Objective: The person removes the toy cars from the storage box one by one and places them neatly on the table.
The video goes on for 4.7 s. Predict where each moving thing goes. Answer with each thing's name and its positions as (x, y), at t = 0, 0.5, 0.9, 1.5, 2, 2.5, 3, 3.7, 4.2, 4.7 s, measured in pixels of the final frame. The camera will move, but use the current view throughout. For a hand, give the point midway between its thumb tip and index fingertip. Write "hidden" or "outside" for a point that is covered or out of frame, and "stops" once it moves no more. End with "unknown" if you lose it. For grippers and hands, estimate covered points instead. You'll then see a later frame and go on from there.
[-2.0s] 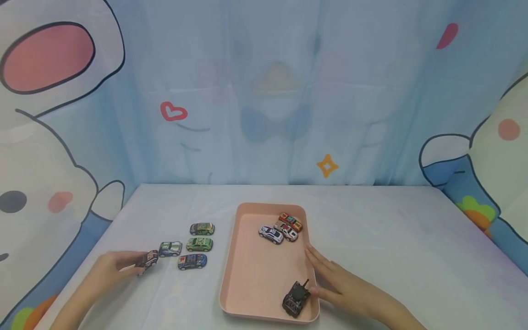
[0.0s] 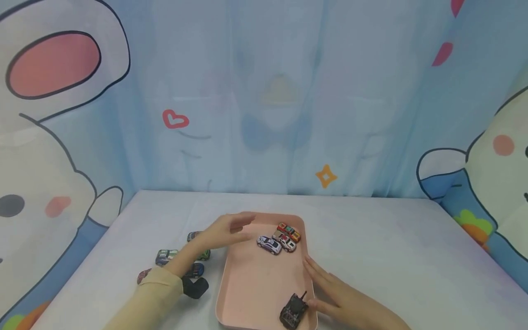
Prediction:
white and blue toy car: (269, 245) (270, 245) (271, 246) (270, 248) (262, 245) (242, 241) (207, 251) (179, 278) (180, 291) (176, 294)
left hand: (268, 223) (281, 235) (281, 241) (281, 242) (273, 238) (252, 235) (220, 246) (193, 274) (195, 285) (207, 276)

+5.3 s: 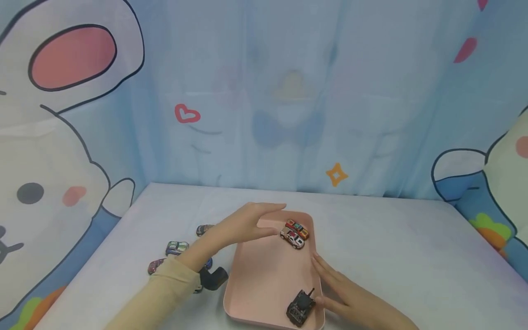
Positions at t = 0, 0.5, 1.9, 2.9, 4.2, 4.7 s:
white and red toy car: (292, 238) (294, 240) (299, 248) (301, 259) (288, 242) (224, 225)
left hand: (296, 217) (312, 223) (307, 240) (306, 250) (292, 236) (232, 223)

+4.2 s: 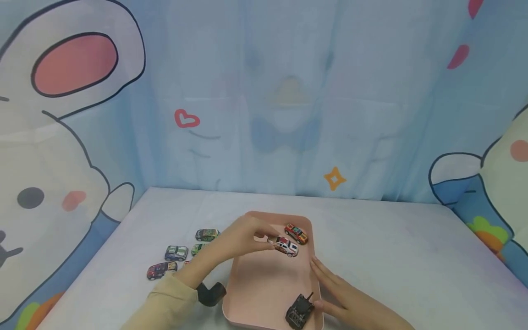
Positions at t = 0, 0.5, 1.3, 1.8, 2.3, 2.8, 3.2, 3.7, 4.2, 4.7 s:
white and red toy car: (285, 246) (223, 228) (171, 278) (174, 289) (171, 302) stops
left hand: (291, 240) (231, 227) (181, 275) (185, 285) (184, 297) (191, 290) (237, 242) (303, 210) (316, 222) (314, 235)

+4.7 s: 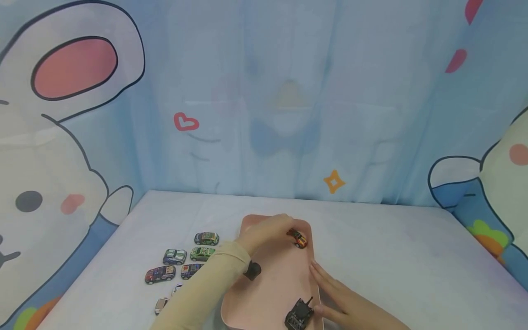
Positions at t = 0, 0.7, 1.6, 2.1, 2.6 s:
orange and red toy car: (297, 238) (296, 238) (278, 221) (223, 227) (178, 259)
left hand: (313, 238) (310, 237) (294, 221) (241, 226) (198, 260)

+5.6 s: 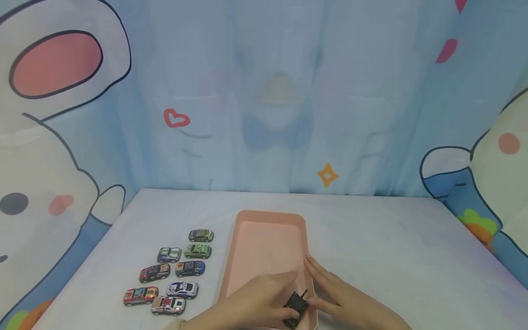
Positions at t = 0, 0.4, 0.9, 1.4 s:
dark toy tank: (295, 309) (294, 307) (292, 301) (282, 289)
left hand: (311, 295) (314, 310) (305, 303) (296, 290)

